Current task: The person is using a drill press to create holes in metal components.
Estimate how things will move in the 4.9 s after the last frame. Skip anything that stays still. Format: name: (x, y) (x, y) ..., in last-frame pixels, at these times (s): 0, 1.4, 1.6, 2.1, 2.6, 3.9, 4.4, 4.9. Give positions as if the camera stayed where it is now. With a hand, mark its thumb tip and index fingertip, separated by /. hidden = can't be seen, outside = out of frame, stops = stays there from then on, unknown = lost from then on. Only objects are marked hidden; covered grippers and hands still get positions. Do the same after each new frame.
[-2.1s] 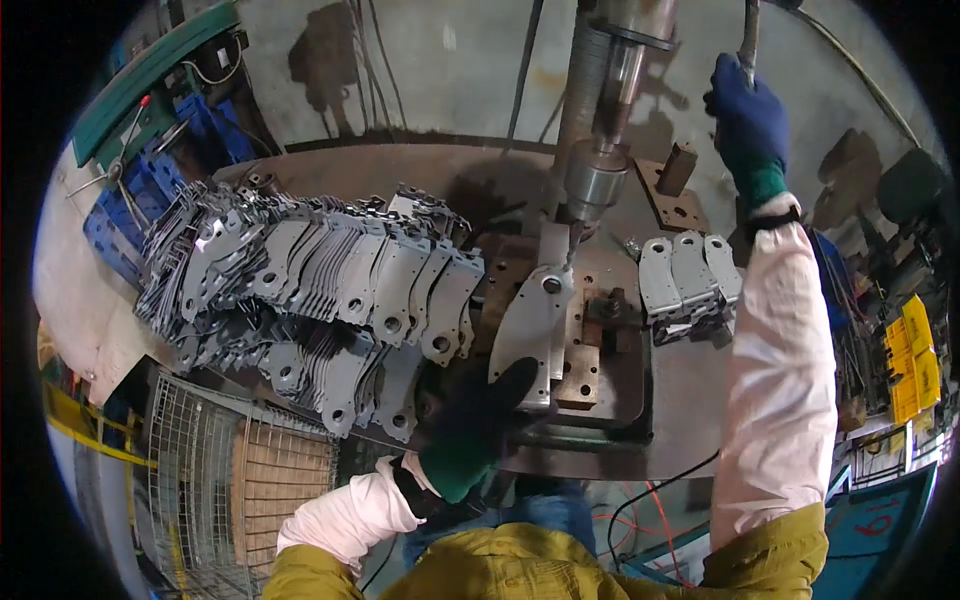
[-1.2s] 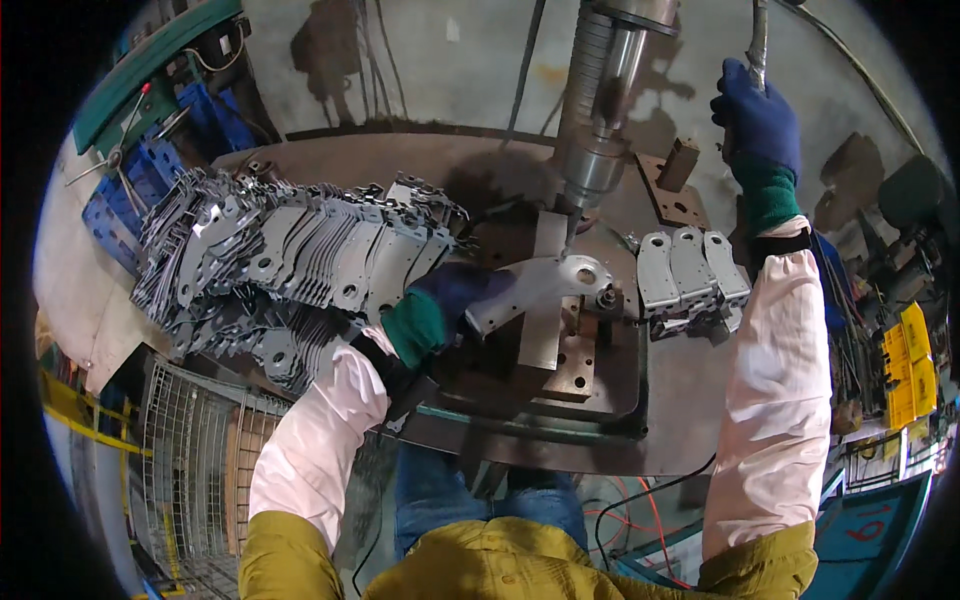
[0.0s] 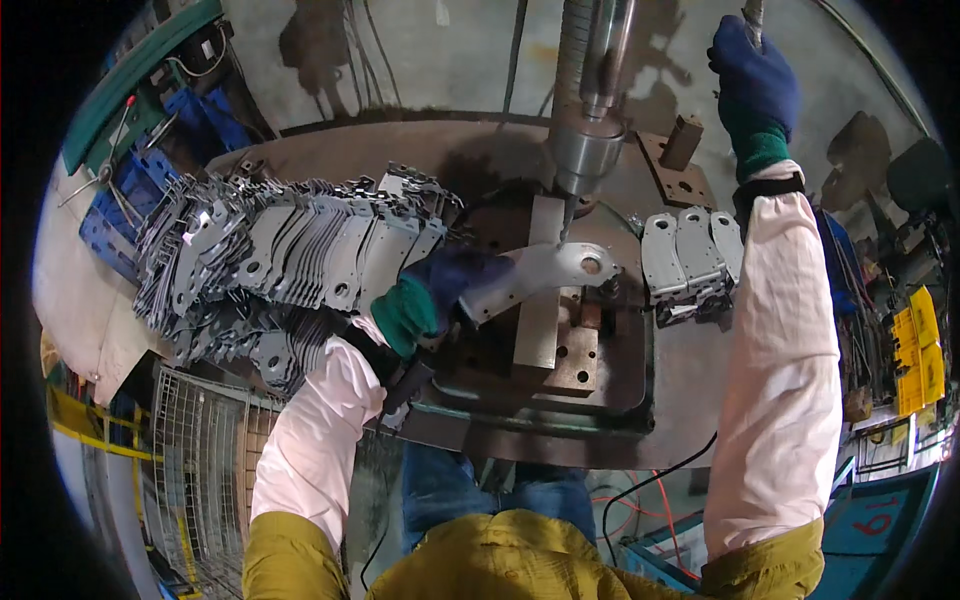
curved gray metal plate: (537, 270) (539, 275) (541, 274) (539, 275) (529, 259) (529, 243) stops
drill press feed lever: (753, 30) (747, 24) (754, 25) (751, 25) (762, 59) (752, 34) stops
left hand: (484, 293)/(511, 269) (478, 301)/(507, 269) (481, 299)/(507, 271) (480, 306)/(509, 268) (480, 281)/(493, 258) (479, 268)/(496, 243) (467, 278)/(493, 237) (468, 272)/(500, 237)
right hand: (716, 34)/(719, 32) (722, 12)/(723, 35) (708, 23)/(733, 34) (727, 13)/(724, 37) (721, 55)/(727, 79) (724, 24)/(727, 52) (722, 18)/(723, 37) (724, 16)/(726, 35)

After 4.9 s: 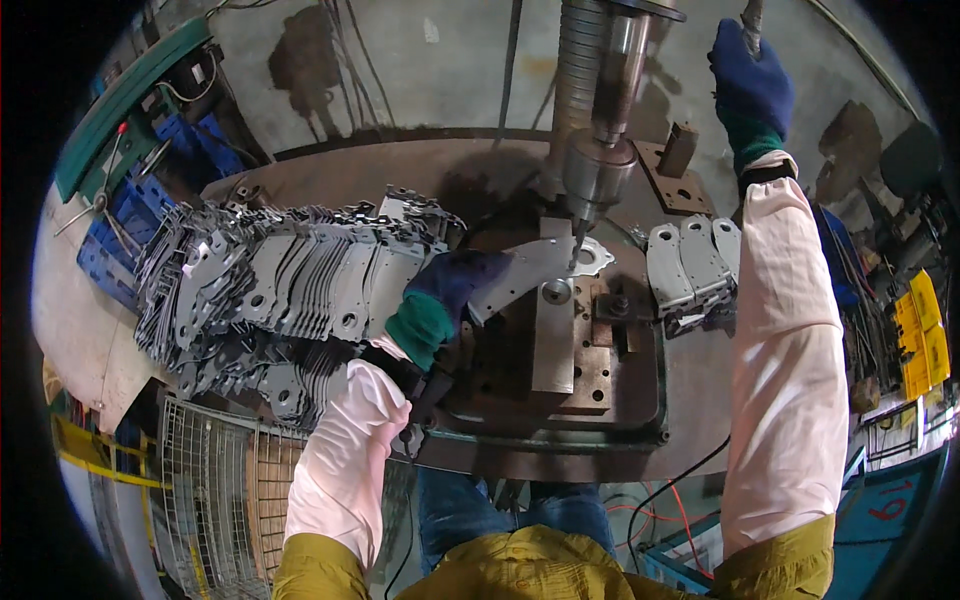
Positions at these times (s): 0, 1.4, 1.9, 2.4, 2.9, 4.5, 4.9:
curved gray metal plate: (535, 264) (534, 266) (542, 286) (545, 284) (548, 294) (526, 329) (563, 371)
drill press feed lever: (751, 33) (751, 31) (762, 57) (758, 54) (749, 32) (787, 91) (787, 91)
left hand: (477, 294)/(508, 258) (481, 290)/(505, 261) (486, 308)/(510, 278) (485, 317)/(513, 279) (494, 310)/(518, 291) (550, 412)/(561, 353) (517, 439)/(535, 362)
right hand: (723, 23)/(723, 42) (719, 20)/(722, 42) (723, 57)/(726, 83) (722, 46)/(730, 76) (720, 21)/(726, 40) (606, 381)/(588, 320) (630, 374)/(611, 355)

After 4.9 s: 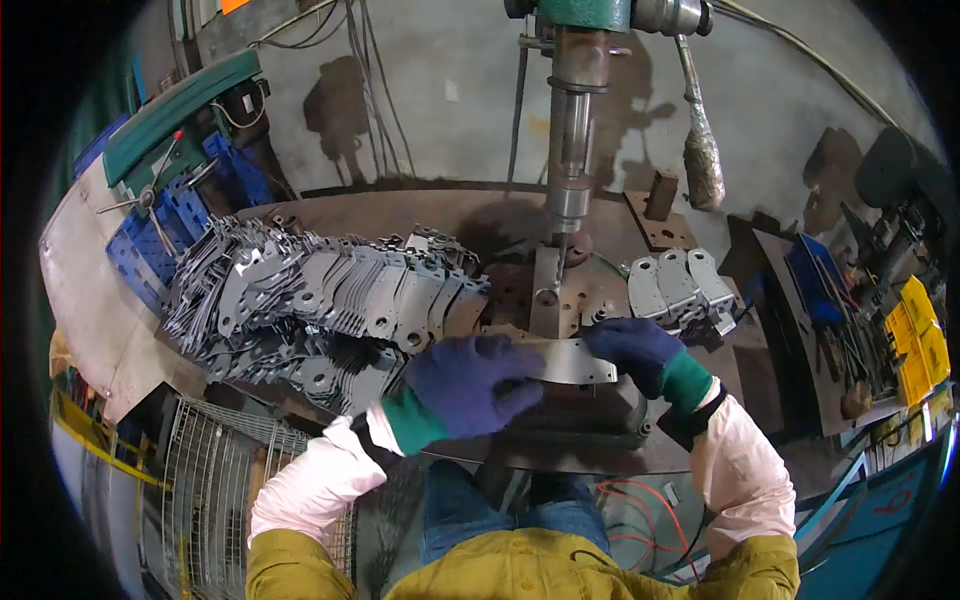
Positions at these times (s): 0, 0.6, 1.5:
curved gray metal plate: (550, 358) (537, 308) (531, 299)
drill press feed lever: (699, 129) (699, 129) (684, 105)
left hand: (514, 413)/(528, 351) (502, 322)/(507, 292) (500, 307)/(503, 288)
right hand: (606, 364)/(588, 346) (705, 228)/(707, 206) (660, 101)/(664, 120)

